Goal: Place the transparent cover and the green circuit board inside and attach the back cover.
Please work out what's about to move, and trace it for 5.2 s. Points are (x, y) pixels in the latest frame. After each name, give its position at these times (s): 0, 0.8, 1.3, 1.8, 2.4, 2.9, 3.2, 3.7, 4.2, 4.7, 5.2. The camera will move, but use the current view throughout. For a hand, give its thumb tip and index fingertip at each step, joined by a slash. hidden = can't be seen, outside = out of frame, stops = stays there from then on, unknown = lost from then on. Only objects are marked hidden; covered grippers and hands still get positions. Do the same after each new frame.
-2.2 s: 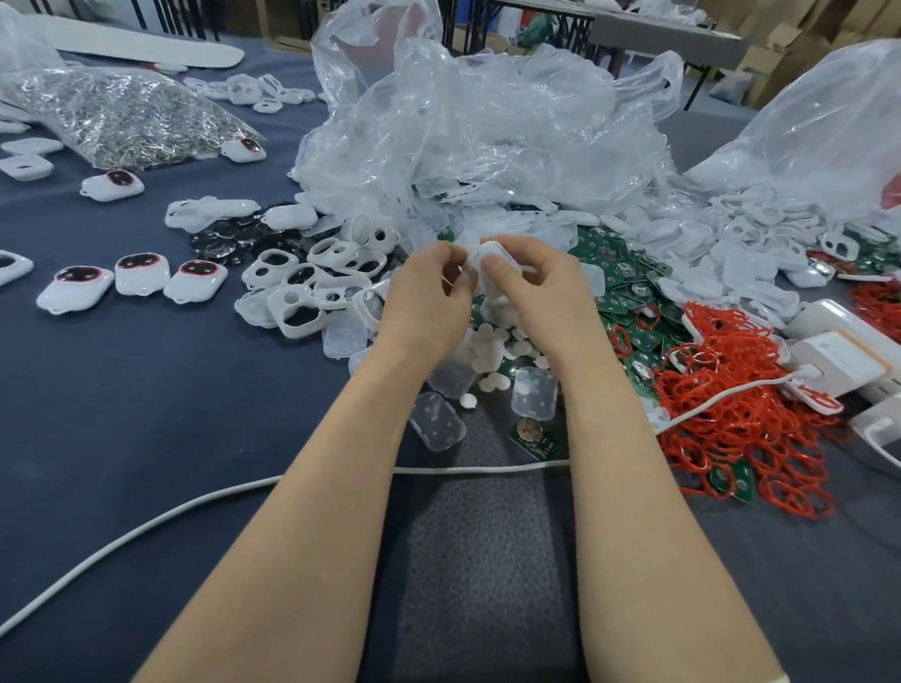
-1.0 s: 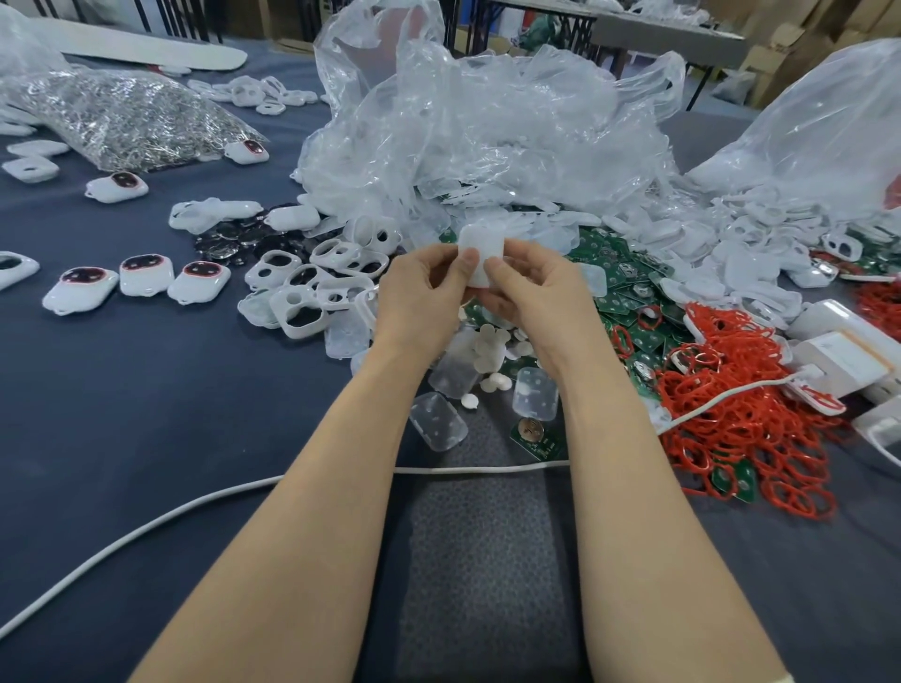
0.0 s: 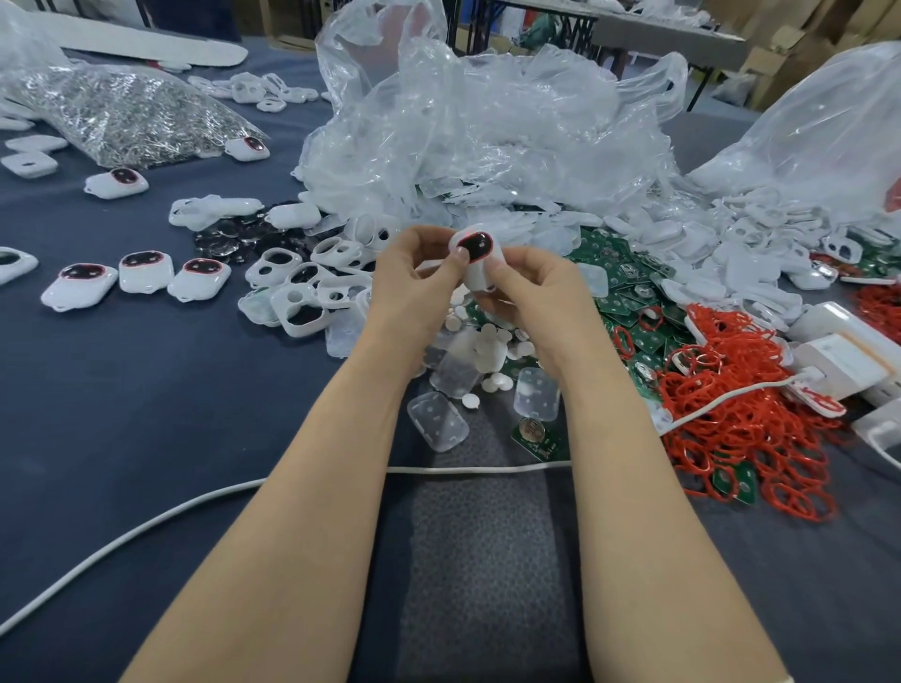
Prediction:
left hand: (468, 245)/(462, 239) (468, 243)/(479, 242) (453, 243)/(461, 241) (463, 240)/(474, 236) (460, 242)/(471, 238) (463, 242)/(473, 240) (460, 242)/(471, 239) (465, 243)/(476, 239) (474, 252)/(479, 241) (462, 241)/(461, 236) (473, 253)/(474, 260)
right hand: (484, 257)/(477, 258) (484, 253)/(478, 249) (472, 278)/(465, 254) (474, 274)/(471, 259) (475, 276)/(467, 263) (475, 276)/(472, 261) (475, 273)/(468, 259) (478, 253)/(473, 244) (487, 252)/(476, 246) (481, 262)/(469, 270) (481, 260)/(475, 257)

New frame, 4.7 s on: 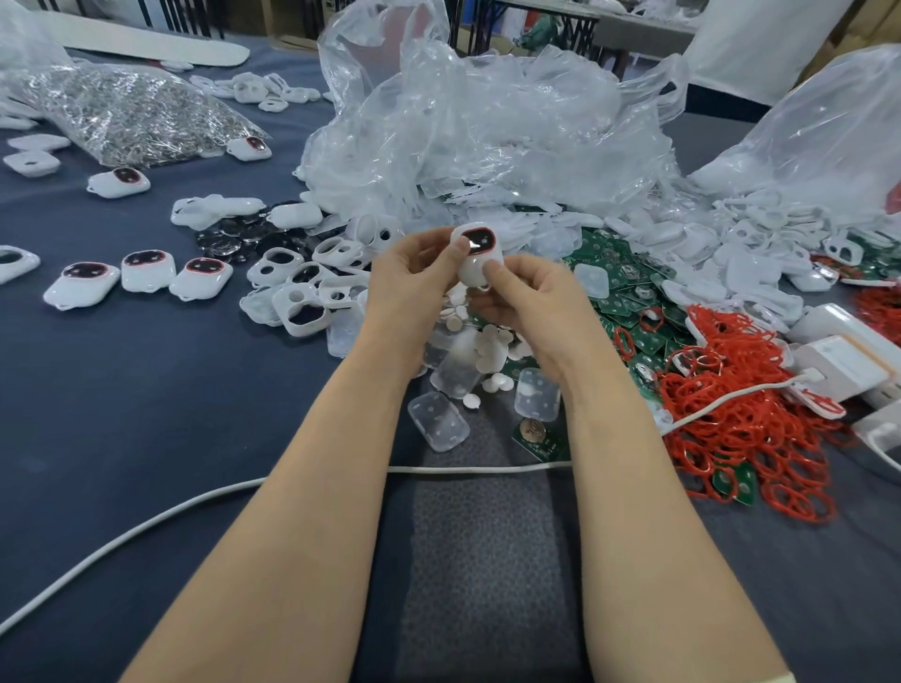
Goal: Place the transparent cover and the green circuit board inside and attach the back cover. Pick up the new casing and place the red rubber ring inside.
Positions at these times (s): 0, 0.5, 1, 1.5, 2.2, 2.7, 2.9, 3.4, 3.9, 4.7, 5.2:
white device with red-rimmed black face: (477, 252) (487, 244) (470, 256) (194, 209) (114, 298) stops
white front casing with openings: (15, 262) (15, 262) (15, 262) (15, 262) (15, 262) (15, 262) (15, 262) (15, 262) (15, 262) (61, 196) (92, 152)
left hand: (465, 241)/(464, 237) (476, 254)/(477, 260) (471, 242)/(461, 235) (177, 200)/(177, 197) (309, 178)/(318, 162) (387, 238)/(395, 224) (365, 224)/(370, 204) (184, 200)/(183, 177) (140, 187)/(136, 168) unknown
right hand: (483, 263)/(472, 271) (483, 261)/(477, 258) (471, 268)/(464, 266) (213, 219)/(222, 257) (417, 230)/(408, 232) (542, 284)/(534, 271) (473, 238)/(463, 227) (284, 239)/(273, 203) (292, 184)/(305, 183) (34, 247)/(45, 243) (99, 152)/(98, 186)

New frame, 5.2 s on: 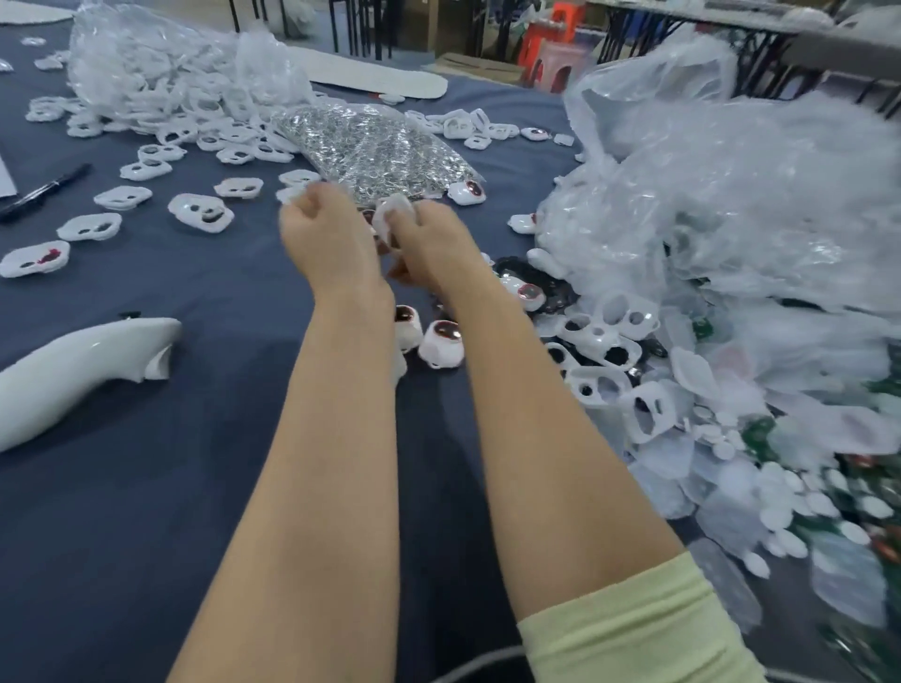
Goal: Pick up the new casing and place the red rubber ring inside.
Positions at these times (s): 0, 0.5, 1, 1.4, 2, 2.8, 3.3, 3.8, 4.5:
white front casing with openings: (393, 217) (789, 374) (846, 423) (820, 402) (827, 400) (861, 398) (852, 394) (855, 396) (849, 389)
red rubber ring: hidden hidden (883, 520) (878, 482) (870, 395) (828, 388) (824, 389) (862, 380) (865, 387)
left hand: (329, 197)/(356, 202) (725, 359)/(747, 360) (799, 394)/(801, 393) (770, 383)/(775, 377) (769, 377)/(782, 382) (790, 379)/(794, 374) (764, 371)/(755, 365) (803, 369)/(817, 403) (783, 347)/(823, 376)
right hand: (387, 210)/(377, 241) (783, 385)/(775, 329) outside (879, 462)/(900, 465) (893, 383)/outside (857, 383)/(864, 387) (844, 381)/(845, 374) (865, 385)/(878, 348) (815, 377)/(811, 362)

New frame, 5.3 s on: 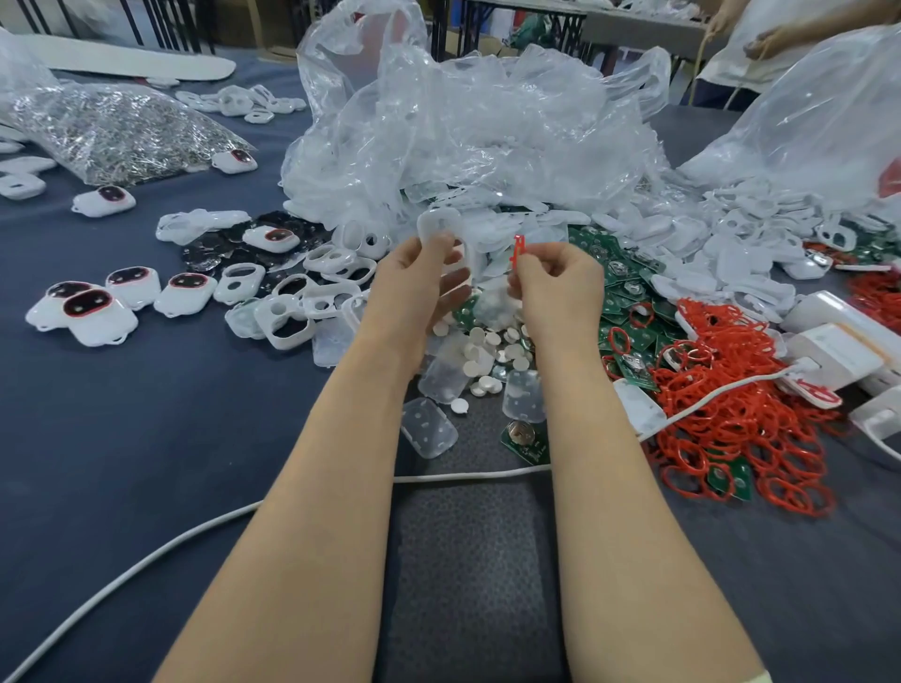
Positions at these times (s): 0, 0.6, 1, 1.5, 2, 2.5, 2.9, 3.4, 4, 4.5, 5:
white front casing with openings: (443, 237) (455, 243) (456, 246) (457, 245) (456, 245) (466, 245) (464, 245) (464, 245) (470, 242) stops
red rubber ring: (517, 253) (467, 254) (466, 258) (466, 257) (463, 255) (472, 257) (468, 259) (464, 260) (469, 262) stops
left hand: (450, 238)/(459, 245) (442, 231)/(475, 267) (440, 235)/(465, 260) (438, 241)/(463, 265) (444, 254)/(466, 252) (454, 253)/(483, 251) (450, 253)/(478, 245) (441, 248)/(467, 252) (468, 249)/(473, 253) (445, 249)/(462, 252) (449, 246)/(463, 252)
right hand: (519, 257)/(515, 253) (484, 255)/(474, 247) (485, 256)/(473, 248) (485, 256)/(471, 247) (481, 256)/(473, 247) (484, 256)/(483, 249) (481, 255)/(482, 251) (476, 260)/(480, 262) (480, 258)/(482, 261) (488, 260)/(491, 258) (485, 262)/(487, 265)

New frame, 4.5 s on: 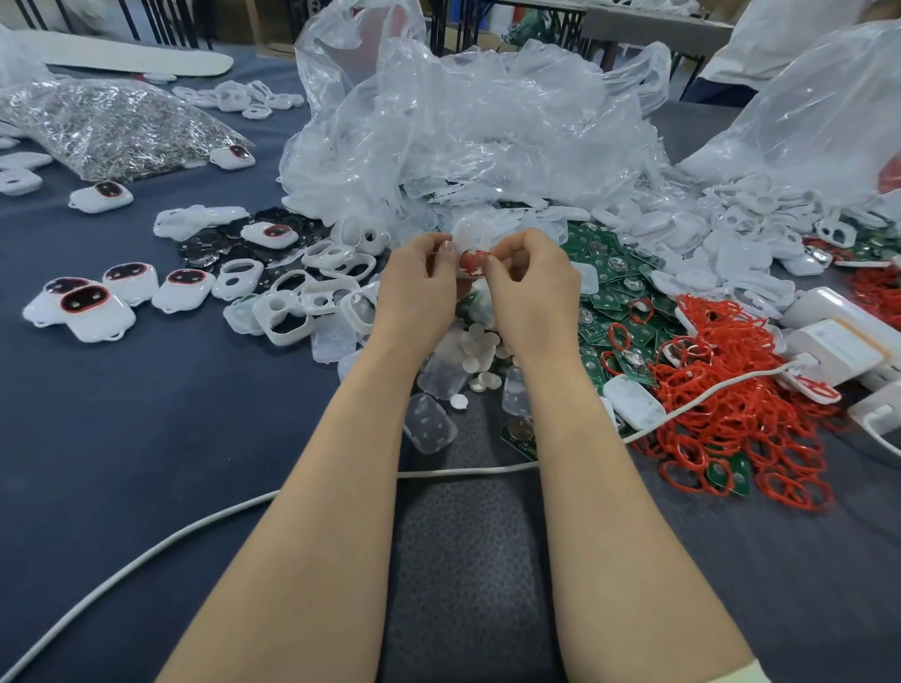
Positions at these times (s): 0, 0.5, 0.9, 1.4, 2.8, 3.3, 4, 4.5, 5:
left hand: (445, 246)/(462, 248) (449, 242)/(463, 248) (448, 240)/(461, 252) (478, 250)/(469, 254) (471, 251)/(475, 246) (452, 232)/(469, 233) (447, 240)/(459, 244) (461, 236)/(469, 234) (464, 239)/(476, 242)

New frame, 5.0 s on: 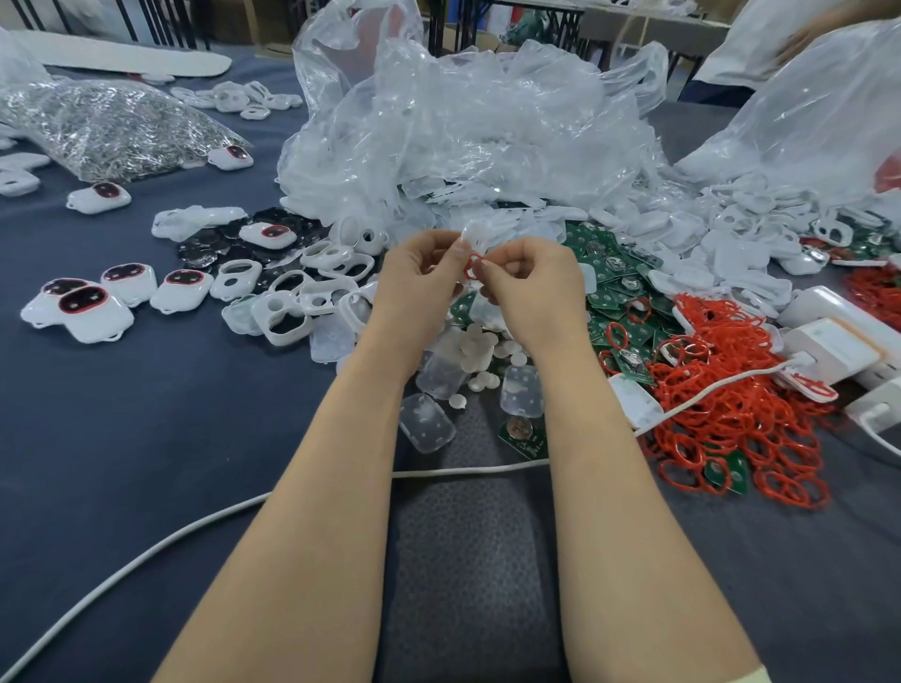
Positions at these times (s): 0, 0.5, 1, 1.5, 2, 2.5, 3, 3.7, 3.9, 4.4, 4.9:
red rubber ring: (474, 263) (483, 258) (479, 265) (478, 257) (469, 252) (473, 256) (468, 255) (469, 245) (463, 253) (471, 251) (470, 250)
left hand: (462, 239)/(473, 242) (481, 243)/(470, 243) (461, 250)/(470, 248) (479, 249)/(462, 253) (447, 241)/(459, 246) (459, 241)/(462, 248) (464, 255)/(463, 254) (455, 232)/(466, 232) (452, 240)/(451, 241) (457, 243)/(458, 244) (480, 248)/(466, 251)
right hand: (473, 259)/(481, 263) (479, 258)/(489, 266) (485, 259)/(493, 264) (481, 250)/(491, 260) (487, 243)/(489, 248) (488, 245)/(487, 251) (481, 250)/(487, 256) (480, 240)/(472, 242) (476, 248)/(475, 254) (480, 242)/(486, 251) (485, 247)/(485, 259)

